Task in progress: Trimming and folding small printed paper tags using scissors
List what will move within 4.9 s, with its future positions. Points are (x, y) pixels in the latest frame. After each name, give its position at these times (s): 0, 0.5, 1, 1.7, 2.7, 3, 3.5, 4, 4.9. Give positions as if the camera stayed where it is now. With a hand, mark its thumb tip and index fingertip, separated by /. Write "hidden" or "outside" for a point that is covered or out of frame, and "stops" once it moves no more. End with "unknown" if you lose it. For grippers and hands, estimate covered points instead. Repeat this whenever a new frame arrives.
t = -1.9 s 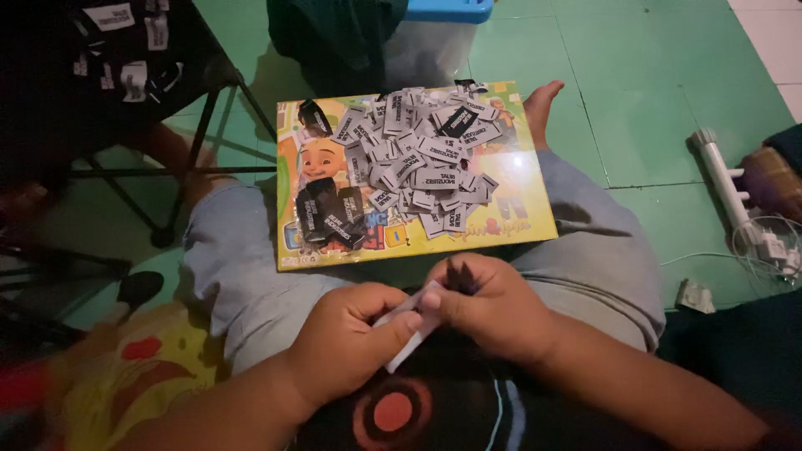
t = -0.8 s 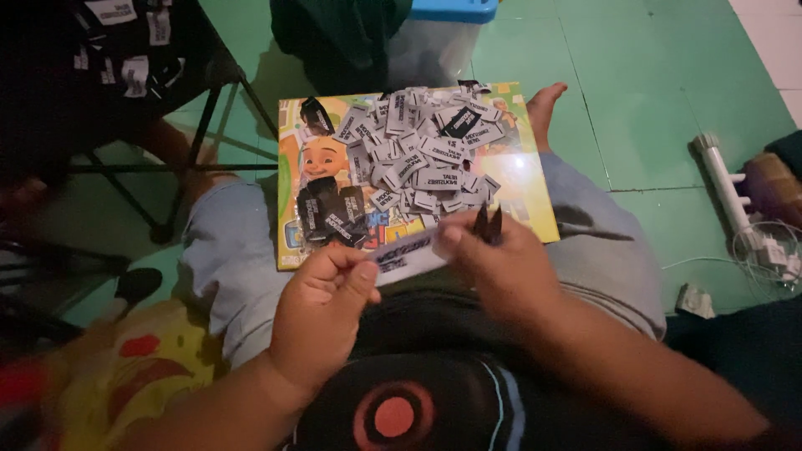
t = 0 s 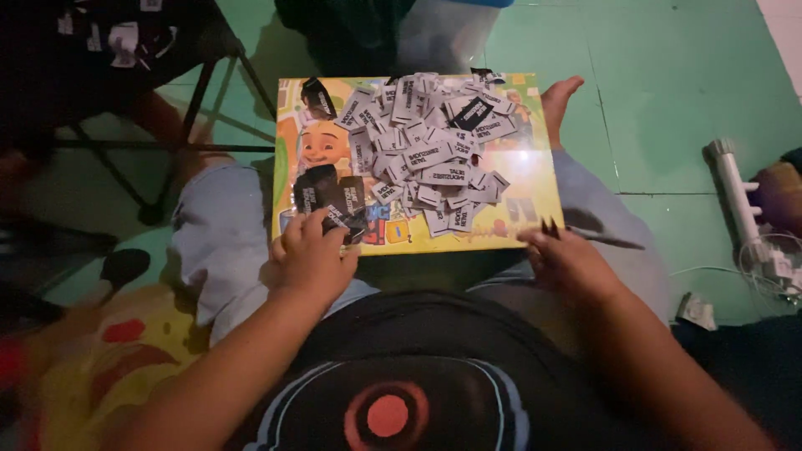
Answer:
small black thread scissors: (551, 232) (534, 235) (533, 235) (555, 232) (472, 352) (467, 353) stops
black-and-white printed tag: hidden hidden hidden (359, 294) (443, 381) stops
left hand: (352, 248)/(344, 236) (354, 245)/(349, 221) (355, 239)/(350, 237) (366, 251)/(389, 244) (436, 367)/(446, 356) (449, 368)/(453, 362) (448, 371)/(455, 363) (454, 375)/(450, 374) (449, 371)/(456, 367)
right hand: (530, 239)/(522, 238) (520, 245)/(512, 248) (517, 244)/(512, 248) (544, 235)/(528, 242) (483, 378)/(461, 335) (473, 380)/(452, 330) stops

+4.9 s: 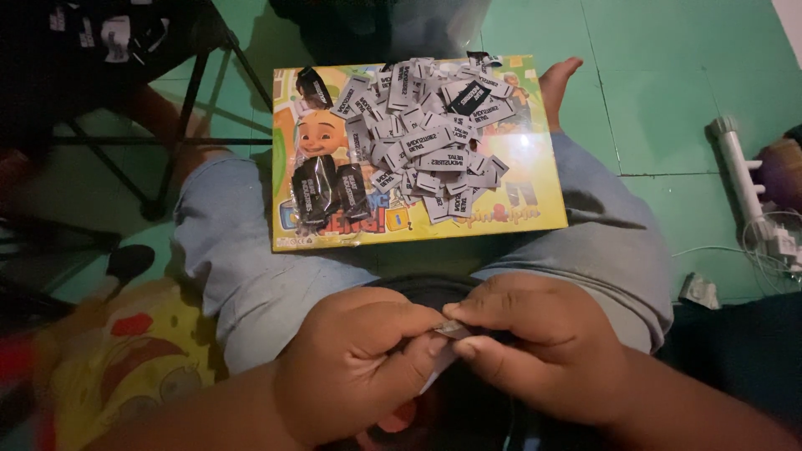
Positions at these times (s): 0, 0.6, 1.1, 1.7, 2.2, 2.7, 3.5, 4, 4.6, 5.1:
small black thread scissors: (459, 331) (499, 309) (452, 307) (500, 170) (616, 239) (607, 231) (611, 228) (612, 229) (604, 232) (559, 262)
black-and-white printed tag: (440, 356) (430, 340) (420, 324) (446, 163) stops
black-and-white printed tag: hidden hidden hidden hidden hidden hidden hidden (342, 215) (352, 284) (418, 341)
left hand: (444, 342)/(451, 340) (425, 309)/(437, 302) (419, 292)/(424, 300) (341, 262)/(337, 249) (355, 225)/(350, 207) (343, 227)/(336, 226) (344, 233)/(331, 232) (338, 212)/(329, 212) (335, 245)/(332, 235) (426, 322)/(404, 317)
right hand: (463, 350)/(443, 308) (473, 338)/(463, 288) (428, 322)/(449, 326) (484, 180)/(489, 190) (619, 246)/(606, 254) (617, 231)/(601, 247) (621, 217)/(614, 243) (619, 214)/(609, 241) (604, 223)/(601, 252) (542, 284)/(511, 270)

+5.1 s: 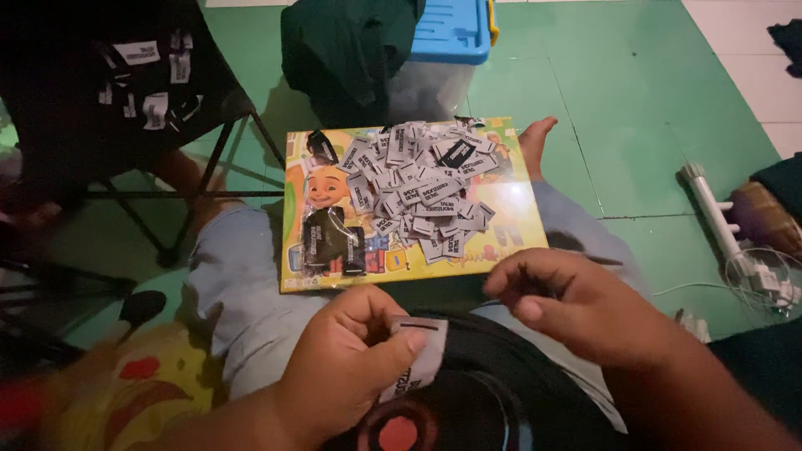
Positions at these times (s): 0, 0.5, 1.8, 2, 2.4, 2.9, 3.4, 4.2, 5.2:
small black thread scissors: (538, 289) (456, 335) (442, 351) stops
black-and-white printed tag: (414, 356) (437, 357) (432, 363) (432, 363) (432, 365) (431, 370) (428, 364) stops
left hand: (421, 338)/(401, 335) (426, 344)/(436, 340) (427, 361)/(434, 364) (428, 365)/(436, 364) (428, 365)/(436, 364) (427, 366)/(435, 369) (428, 365)/(437, 361) (421, 361)/(425, 359) (424, 360)/(416, 367)
right hand: (517, 302)/(493, 293) (473, 350)/(456, 328) (450, 370)/(440, 333) (452, 369)/(442, 335) (451, 372)/(439, 334) (447, 378)/(438, 339) (450, 372)/(440, 337) stops

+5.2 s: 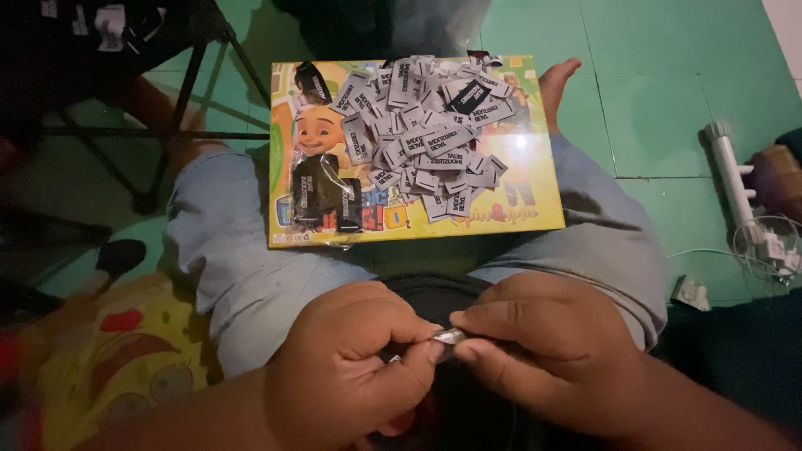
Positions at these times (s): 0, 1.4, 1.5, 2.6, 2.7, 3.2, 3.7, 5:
small black thread scissors: (452, 337) (509, 303) (506, 299) (487, 275) (481, 279) (481, 270) (500, 255) (493, 189)
black-and-white printed tag: (442, 346) (433, 293) (432, 266) (414, 267) (418, 270) (418, 271) (429, 288) (444, 158)
left hand: (437, 344)/(427, 352) (372, 269)/(379, 313) (392, 277)/(433, 342) (401, 285)/(396, 322) (399, 281)/(392, 321) (386, 272)/(351, 313) (397, 270)/(393, 275) (339, 254)/(346, 243)
right hand: (461, 355)/(455, 316) (467, 310)/(471, 305) (481, 327)/(467, 297) (460, 306)/(458, 297) (456, 313)/(460, 304) (467, 305)/(461, 298) (475, 284)/(484, 276) (481, 198)/(483, 177)

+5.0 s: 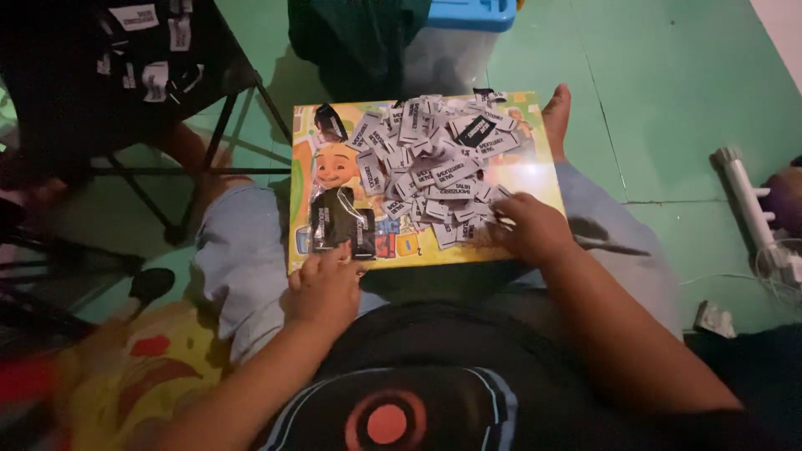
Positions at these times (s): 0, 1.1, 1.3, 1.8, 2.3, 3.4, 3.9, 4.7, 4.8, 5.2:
small black thread scissors: (504, 220) (574, 239) stops
left hand: (356, 284)/(363, 274) (360, 273)/(364, 262) (356, 270)/(361, 260) (360, 270)/(356, 265) (358, 271)/(361, 263) (352, 273)/(348, 271) (351, 275)/(349, 272) (346, 273)/(353, 264) (346, 273)/(352, 263) (347, 271)/(338, 268)
right hand: (492, 229)/(494, 210) (562, 252)/(560, 260) (559, 255)/(565, 268) (556, 255)/(561, 259) stops

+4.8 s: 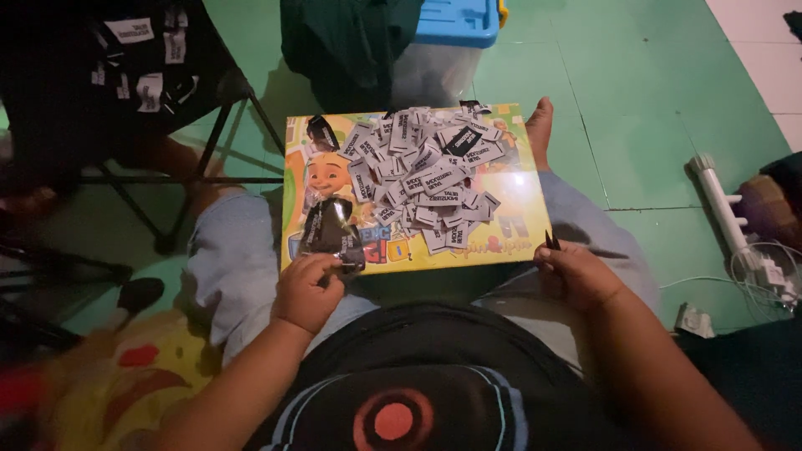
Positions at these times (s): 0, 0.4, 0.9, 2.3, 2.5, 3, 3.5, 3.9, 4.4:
small black thread scissors: (551, 241) (551, 240) (551, 241) (537, 247) (550, 277) (478, 289) (476, 290) (472, 297) (513, 268)
black-and-white printed tag: hidden hidden (332, 263) (320, 225) (376, 297) (419, 327) (420, 331) (414, 356) (425, 295)
left hand: (336, 276)/(342, 265) (336, 274)/(328, 271) (330, 274)/(319, 282) (312, 248)/(304, 249) (365, 286)/(358, 280) (418, 346)/(409, 305) (406, 324)/(403, 326) (417, 336)/(409, 336) (402, 323)/(400, 316)
right hand: (535, 254)/(540, 261) (533, 252)/(537, 258) (536, 255)/(539, 262) (525, 262)/(523, 261) (534, 308)/(517, 279) (443, 313)/(442, 318) (442, 314)/(444, 321) (450, 325)/(438, 315) (475, 279)/(483, 281)

